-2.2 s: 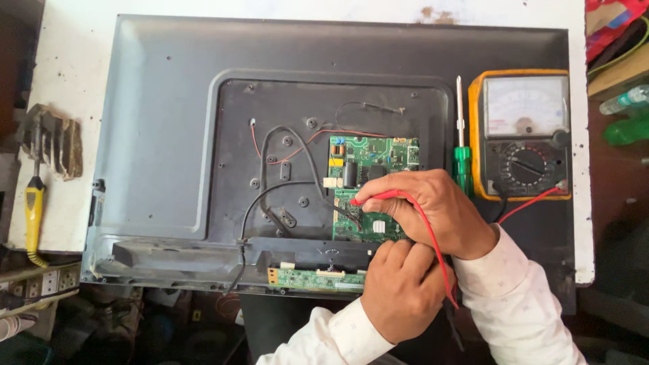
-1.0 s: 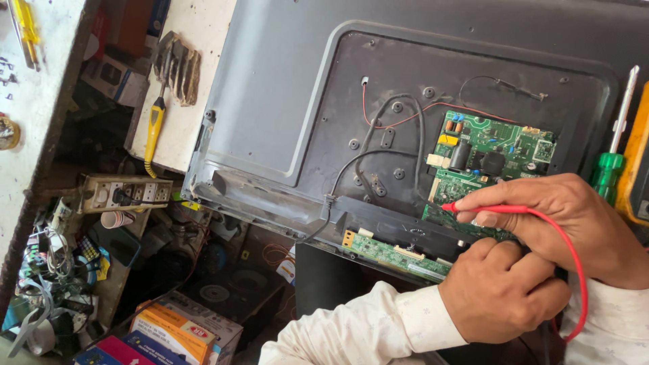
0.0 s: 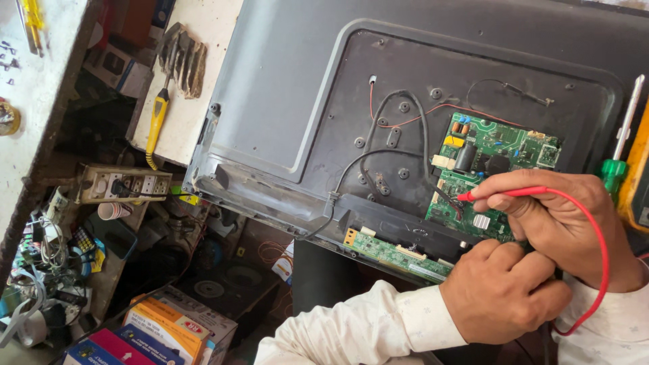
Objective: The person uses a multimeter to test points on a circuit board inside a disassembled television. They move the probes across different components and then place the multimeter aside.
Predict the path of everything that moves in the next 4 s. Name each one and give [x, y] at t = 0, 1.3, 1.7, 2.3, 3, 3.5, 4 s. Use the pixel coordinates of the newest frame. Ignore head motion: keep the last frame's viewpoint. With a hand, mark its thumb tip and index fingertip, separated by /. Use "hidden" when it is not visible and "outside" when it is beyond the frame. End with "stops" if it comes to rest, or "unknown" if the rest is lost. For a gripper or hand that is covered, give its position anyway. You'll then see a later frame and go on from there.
red test probe with lead: [489, 195] [483, 208] [485, 204] [491, 187] outside outside [527, 355]
black test probe with lead: hidden hidden hidden hidden [529, 331] [482, 361] outside
left hand: [554, 301]/[541, 297] [550, 307]/[563, 297] [549, 308]/[558, 298] [548, 306]/[539, 303] [540, 311]/[535, 311] [533, 364]/[516, 344] outside/[495, 358]
right hand: [499, 196]/[484, 190] [489, 215]/[484, 200] [491, 208]/[483, 196] [503, 189]/[493, 181] outside outside outside/[521, 364]

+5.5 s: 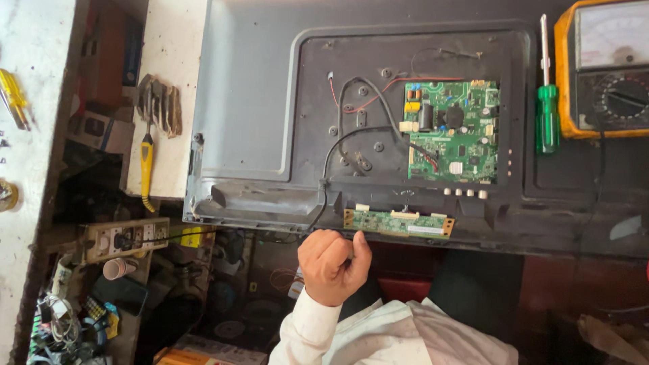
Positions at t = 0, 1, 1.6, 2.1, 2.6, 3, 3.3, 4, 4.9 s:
yellow and black analog multimeter: [611, 68] [611, 68] [607, 68] outside [480, 300] [453, 336] [483, 300] [459, 340] outside
left hand: [359, 230]/[343, 262] [349, 253]/[338, 286] [344, 254]/[330, 284] [425, 284]/[411, 286] [464, 294]/[469, 268] [447, 338]/[468, 316] [462, 326]/[474, 272] [529, 357]/[552, 334] [526, 350]/[541, 324]

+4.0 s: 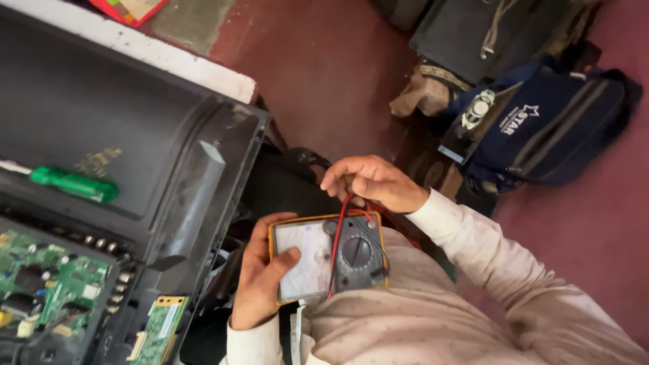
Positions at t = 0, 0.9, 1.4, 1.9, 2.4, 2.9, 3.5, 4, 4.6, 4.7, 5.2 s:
yellow and black analog multimeter: [329, 255] [454, 199] hidden hidden hidden hidden hidden hidden hidden hidden hidden
left hand: [296, 255]/[294, 217] [333, 215]/[323, 188] [325, 224]/[313, 202] [277, 259]/[273, 247] [219, 304]/[218, 296] [189, 327]/[192, 311] [165, 351]/[174, 360] [164, 350]/[142, 363] outside outside [265, 332]/[271, 346]
right hand: [360, 184]/[327, 190] [467, 195]/[451, 188] unknown

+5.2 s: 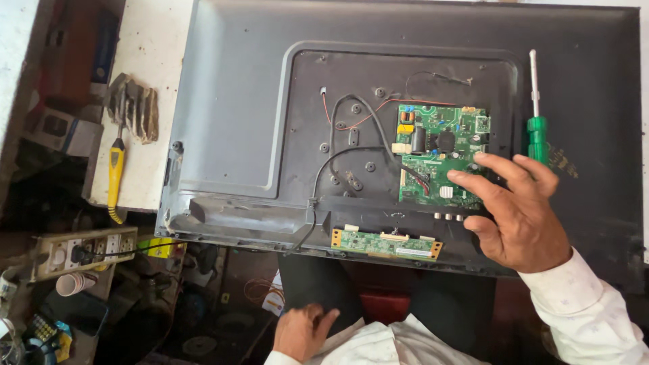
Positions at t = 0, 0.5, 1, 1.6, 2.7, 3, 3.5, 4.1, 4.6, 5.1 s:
left hand: [336, 312]/[320, 320] [336, 308]/[318, 335] [338, 300]/[319, 330] stops
right hand: [461, 221]/[457, 176] [456, 220]/[454, 169] [450, 213]/[455, 166] [446, 214]/[456, 166] [447, 214]/[458, 168] [492, 191]/[485, 172] [482, 193]/[466, 180] [480, 193]/[466, 179] [479, 192]/[465, 179] [492, 179]/[477, 165]

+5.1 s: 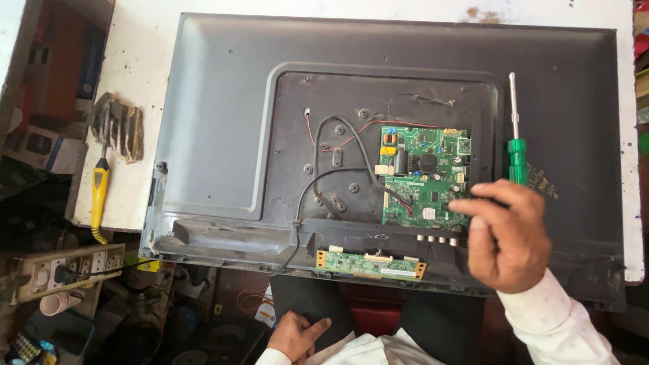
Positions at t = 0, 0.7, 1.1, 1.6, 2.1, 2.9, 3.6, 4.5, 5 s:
right hand: [473, 211]/[458, 197] [469, 178]/[455, 157] [471, 183]/[459, 164] [470, 186]/[457, 167] [472, 188]/[459, 171] [471, 191]/[459, 175] [478, 189]/[465, 169] stops

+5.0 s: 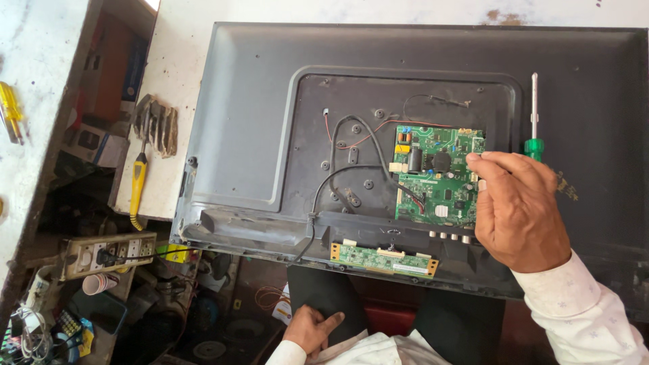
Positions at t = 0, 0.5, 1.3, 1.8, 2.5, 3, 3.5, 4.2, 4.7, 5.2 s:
left hand: [342, 314]/[323, 343] [341, 316]/[322, 345] [337, 318]/[320, 348] [339, 318]/[321, 349] [340, 317]/[322, 349] [340, 316]/[322, 348] [340, 322]/[321, 353] [338, 324]/[322, 355] [335, 329]/[320, 363] [335, 330]/[321, 363]
right hand: [485, 183]/[472, 159] [485, 187]/[472, 162] [484, 212]/[468, 192] [487, 216]/[471, 196] [488, 215]/[471, 196] [485, 213]/[470, 194] [489, 221]/[473, 202] [488, 226]/[474, 206] [486, 230]/[470, 208] [486, 232]/[472, 211]

